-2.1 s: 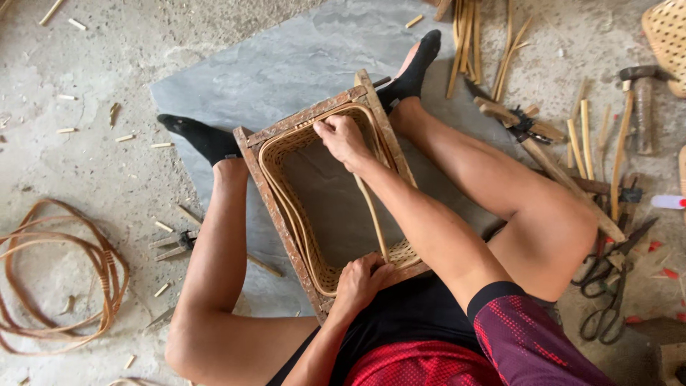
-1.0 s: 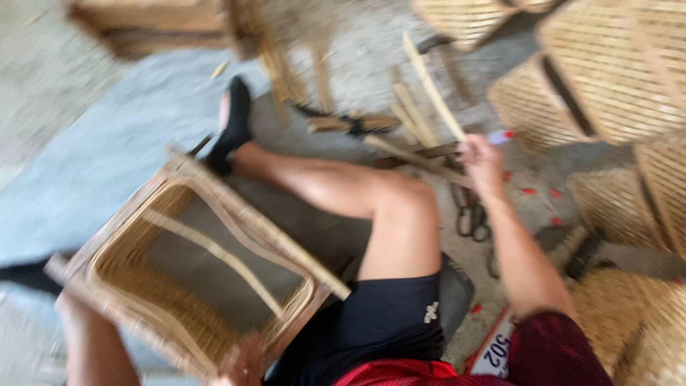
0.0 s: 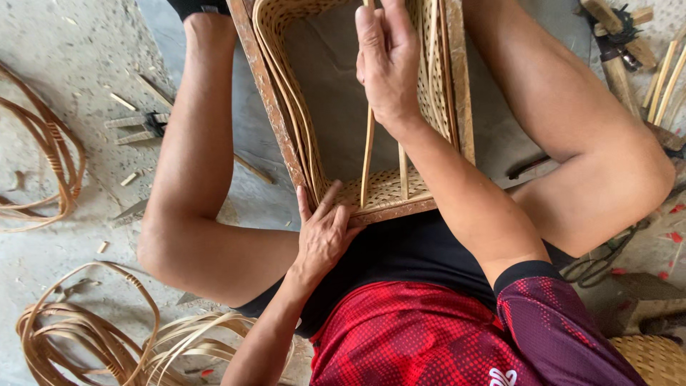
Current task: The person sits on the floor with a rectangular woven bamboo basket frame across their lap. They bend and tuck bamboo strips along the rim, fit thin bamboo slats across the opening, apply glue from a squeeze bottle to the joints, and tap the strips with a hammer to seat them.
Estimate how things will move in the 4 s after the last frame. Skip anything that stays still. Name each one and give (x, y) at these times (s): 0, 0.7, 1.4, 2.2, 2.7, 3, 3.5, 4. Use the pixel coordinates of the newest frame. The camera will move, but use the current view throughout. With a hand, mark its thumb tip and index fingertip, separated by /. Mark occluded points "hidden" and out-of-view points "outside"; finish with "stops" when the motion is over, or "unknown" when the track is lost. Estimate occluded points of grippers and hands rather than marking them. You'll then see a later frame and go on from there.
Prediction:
woven basket in wooden frame: (354, 91) (352, 84) (362, 86) (351, 84) (350, 85) (340, 84) (336, 88) (336, 88)
thicker bamboo slat: (403, 161) (403, 161) (403, 161) (403, 161) (403, 161) (386, 121) (380, 97) (382, 82)
thinner bamboo slat: (371, 123) (346, 116) (321, 124) (335, 106) (336, 115) (327, 97) stops
left hand: (360, 229)/(351, 209) (359, 221)/(353, 204) (365, 222)/(356, 207) (360, 197)/(353, 192) (357, 194)/(350, 194) (353, 192)/(346, 190) (307, 56)/(294, 39) (265, 100)/(247, 66)
right hand: (365, 14)/outside (314, 29)/outside (298, 35)/(301, 3) (298, 19)/outside (306, 34)/(305, 14) (354, 9)/outside (351, 17)/outside (503, 86)/(508, 59)

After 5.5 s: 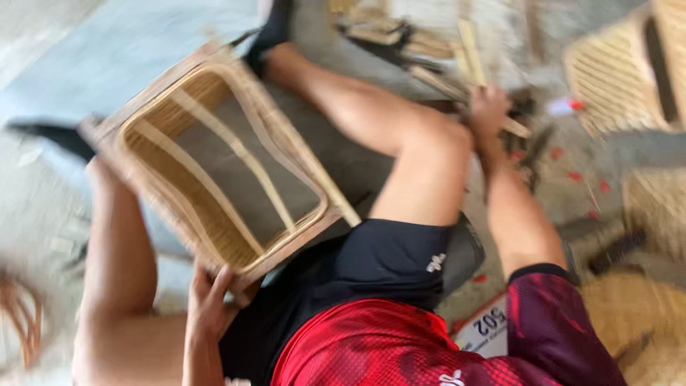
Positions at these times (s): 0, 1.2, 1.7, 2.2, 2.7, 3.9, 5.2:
woven basket in wooden frame: (220, 166) (244, 157) (255, 153) (252, 154) (250, 140) (250, 173) (252, 170)
wooden beating stick: (461, 107) (550, 143) (378, 235) (360, 241) (301, 274) (156, 5) (219, 37)
left hand: (228, 271)/(222, 258) (248, 244)/(215, 228) (252, 242)/(209, 222) (234, 235)/(213, 220) (232, 222)/(213, 207) (218, 201)/(158, 191) (322, 127)/(276, 110)
right hand: (457, 100)/(471, 82) (516, 162)/(522, 146) (330, 236)/(329, 209) (330, 249)/(326, 223) (283, 281)/(261, 260) (150, 68)/(137, 40) (214, 81)/(207, 69)

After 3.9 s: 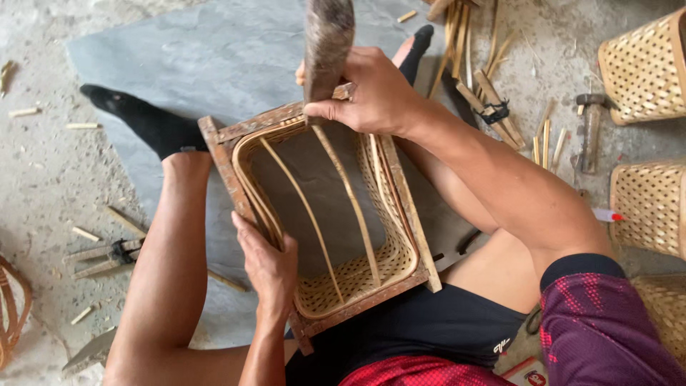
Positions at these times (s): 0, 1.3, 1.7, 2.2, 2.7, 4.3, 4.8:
woven basket in wooden frame: (322, 214) (317, 208) (318, 208) (302, 199) (318, 200) hidden (320, 201)
wooden beating stick: (327, 54) (373, 98) (382, 116) (489, 321) (542, 239) hidden hidden
glue bottle with red nozzle: (607, 216) (607, 216) (607, 216) (607, 216) hidden (637, 233) (508, 247)
left hand: (285, 237)/(227, 214) (401, 187)/(361, 158) (401, 189)/(362, 161) (395, 165)/(356, 135) (324, 172)/(296, 140) unknown
right hand: (307, 114)/(305, 84) (360, 141)/(354, 127) (363, 138)/(357, 121) (464, 307)/(442, 299) (512, 255)/(507, 241) (639, 237)/(652, 227) (498, 262)/(512, 235)

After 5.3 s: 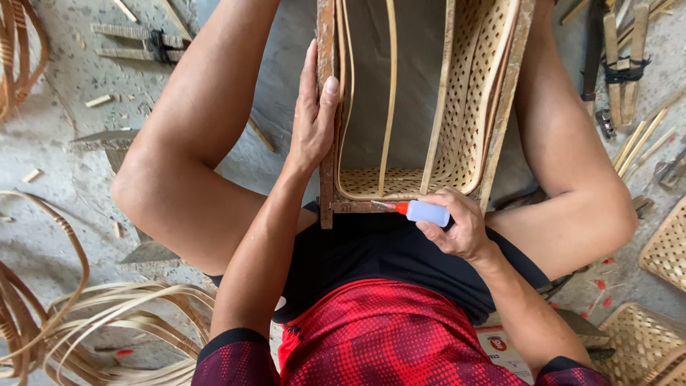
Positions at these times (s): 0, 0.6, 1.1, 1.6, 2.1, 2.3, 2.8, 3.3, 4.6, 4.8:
woven basket in wooden frame: (418, 96) (418, 98) (416, 103) (410, 105) (409, 106) (408, 105) (407, 105) (406, 109) (402, 100) (404, 101)
glue bottle with red nozzle: (426, 212) (416, 207) (445, 210) (456, 212) (461, 216) (474, 216) (481, 218) (497, 219) outside outside
left hand: (333, 81)/(312, 41) (334, 79)/(313, 40) (334, 81)/(313, 42) (332, 83)/(312, 43) (330, 84)/(309, 44) (330, 84)/(311, 43) (329, 83)/(309, 46) (327, 83)/(305, 48) (349, 113)/(298, 57) (347, 116)/(299, 60)
right hand: (419, 224)/(427, 199) (409, 212)/(421, 195) (436, 212)/(446, 200) (445, 214)/(458, 204) (448, 218)/(462, 205) (460, 218)/(473, 208) (468, 221)/(481, 208) (483, 221)/(495, 210) outside outside

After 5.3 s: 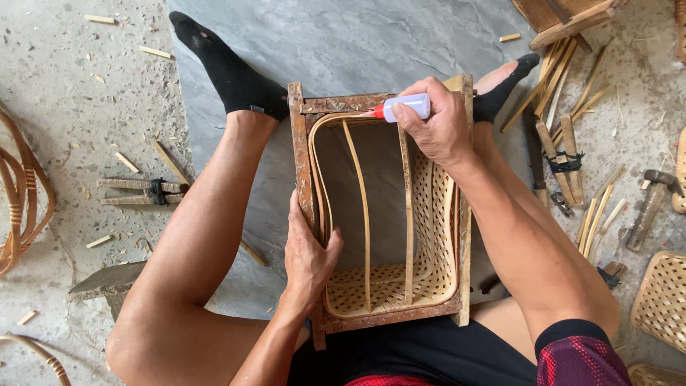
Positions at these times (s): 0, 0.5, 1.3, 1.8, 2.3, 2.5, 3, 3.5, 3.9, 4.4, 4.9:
woven basket in wooden frame: (384, 212) (381, 214) (379, 215) (379, 216) (378, 216) (378, 215) (376, 217) (374, 219) (323, 206) (344, 205) (375, 187)
glue bottle with red nozzle: (404, 107) (418, 108) (450, 107) (463, 108) (475, 109) (493, 111) (503, 115) (548, 128) (680, 285) (620, 291) (652, 322)
left hand: (334, 230)/(291, 190) (333, 231)/(289, 191) (335, 233)/(291, 192) (334, 234)/(291, 192) (333, 234)/(290, 195) (334, 235)/(291, 194) (332, 235)/(288, 195) (328, 240)/(289, 198) (294, 221)/(270, 188) (277, 226)/(274, 205) (278, 189)/(290, 176)
right hand: (394, 106)/(405, 100) (405, 107)/(418, 101) (437, 103)/(448, 97) (449, 103)/(461, 101) (461, 103)/(471, 102) (482, 102)/(492, 102) (490, 107)/(501, 107) (560, 126)/(539, 118) (653, 284)/(672, 268) (595, 278)/(609, 280) (615, 333)/(617, 332)

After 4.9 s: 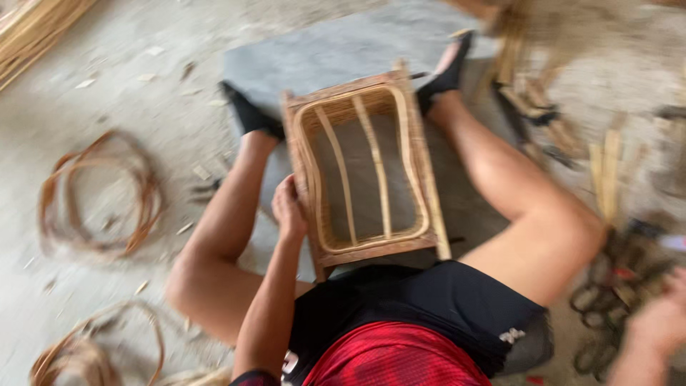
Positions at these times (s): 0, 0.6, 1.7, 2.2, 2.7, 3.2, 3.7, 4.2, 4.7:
woven basket in wooden frame: (362, 172) (367, 171) (351, 199) (341, 203) (334, 205) (350, 206) (351, 200) stops
long wooden-handled knife: (527, 145) (527, 145) (527, 145) (527, 145) (527, 145) (610, 195) (635, 280) (558, 210) (559, 260)
left hand: (282, 179)/(294, 171) (285, 115)/(286, 109) (279, 264)/(274, 270) (348, 261)/(349, 250) (346, 257)/(347, 246) (362, 260)/(363, 247) (374, 265)/(376, 247) (379, 268)/(383, 248) (379, 265)/(382, 247)
right hand: (658, 285)/(662, 284) (387, 273)/(383, 273) (463, 213)/(465, 200) (574, 285)/(574, 281) (548, 248)/(551, 233) (560, 197)/(561, 170) (576, 293)/(545, 261) (598, 274)/(529, 252) (586, 305)/(526, 271)

